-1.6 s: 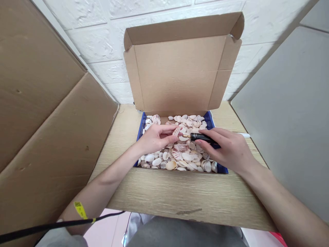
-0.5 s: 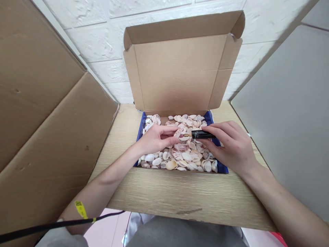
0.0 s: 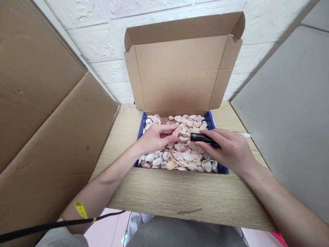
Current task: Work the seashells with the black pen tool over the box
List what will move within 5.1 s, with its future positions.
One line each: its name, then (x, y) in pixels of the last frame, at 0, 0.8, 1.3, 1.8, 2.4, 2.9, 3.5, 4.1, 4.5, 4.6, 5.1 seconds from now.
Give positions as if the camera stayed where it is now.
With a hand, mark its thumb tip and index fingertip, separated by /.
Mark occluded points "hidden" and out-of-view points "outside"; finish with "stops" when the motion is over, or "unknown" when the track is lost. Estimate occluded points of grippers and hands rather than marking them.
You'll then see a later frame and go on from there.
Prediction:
black pen tool: (205, 139) (198, 141) (198, 142) (200, 139) (203, 136) (206, 133) (203, 135) (205, 133) stops
left hand: (182, 138)/(183, 131) (184, 142)/(185, 127) (183, 135)/(182, 136) (184, 142)/(185, 133) (183, 135)/(179, 129) (182, 131)/(181, 124) (182, 132)/(183, 125) (183, 136)/(184, 128) (182, 134)/(184, 128) (182, 134)/(184, 128) (182, 136)/(182, 125)
right hand: (196, 141)/(200, 134) (193, 145)/(192, 135) (194, 146)/(193, 136) (196, 142)/(196, 134) (198, 140)/(198, 131) (199, 137)/(201, 128) (197, 139)/(200, 130) (200, 136)/(200, 127) stops

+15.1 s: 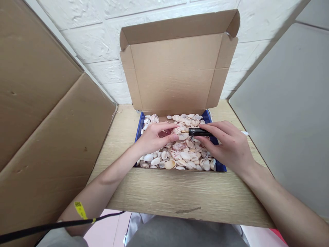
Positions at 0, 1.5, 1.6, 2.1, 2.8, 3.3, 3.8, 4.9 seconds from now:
black pen tool: (203, 132) (202, 134) (202, 134) (201, 134) (201, 135) (201, 135) (203, 132) (208, 126)
left hand: (181, 137)/(181, 129) (180, 135)/(180, 127) (180, 135)/(180, 127) (180, 136)/(180, 128) (180, 136)/(181, 128) (180, 136)/(180, 128) (180, 136)/(180, 127) (176, 129)/(177, 121)
right hand: (198, 136)/(198, 127) (198, 137)/(196, 129) (197, 137)/(196, 129) (197, 138)/(196, 129) (196, 139)/(195, 131) (196, 138)/(196, 130) (197, 136)/(199, 128) (203, 130)/(205, 122)

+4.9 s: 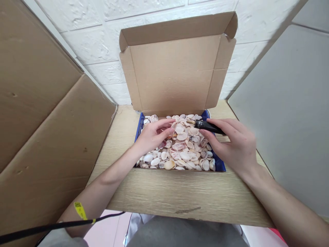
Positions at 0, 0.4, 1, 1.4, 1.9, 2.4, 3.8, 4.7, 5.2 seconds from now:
black pen tool: (207, 126) (207, 127) (207, 126) (207, 126) (206, 127) (203, 132) (204, 129) (204, 131) (202, 134)
pink-brown patterned seashell: hidden hidden hidden (181, 138) (180, 139) (174, 129) (174, 127) (176, 129) (176, 129)
left hand: (176, 129)/(177, 122) (175, 131)/(175, 121) (178, 135)/(177, 134) (180, 145)/(175, 146) (178, 142)/(181, 141) (176, 131)/(175, 129) (176, 128)/(177, 124) (179, 133)/(180, 128) (178, 133)/(180, 128)
right hand: (202, 130)/(204, 122) (202, 130)/(204, 123) (202, 130)/(203, 122) (202, 131)/(203, 123) (202, 131)/(203, 123) (198, 135)/(199, 127) (199, 133)/(201, 125) (199, 134)/(198, 126) (196, 137)/(197, 129)

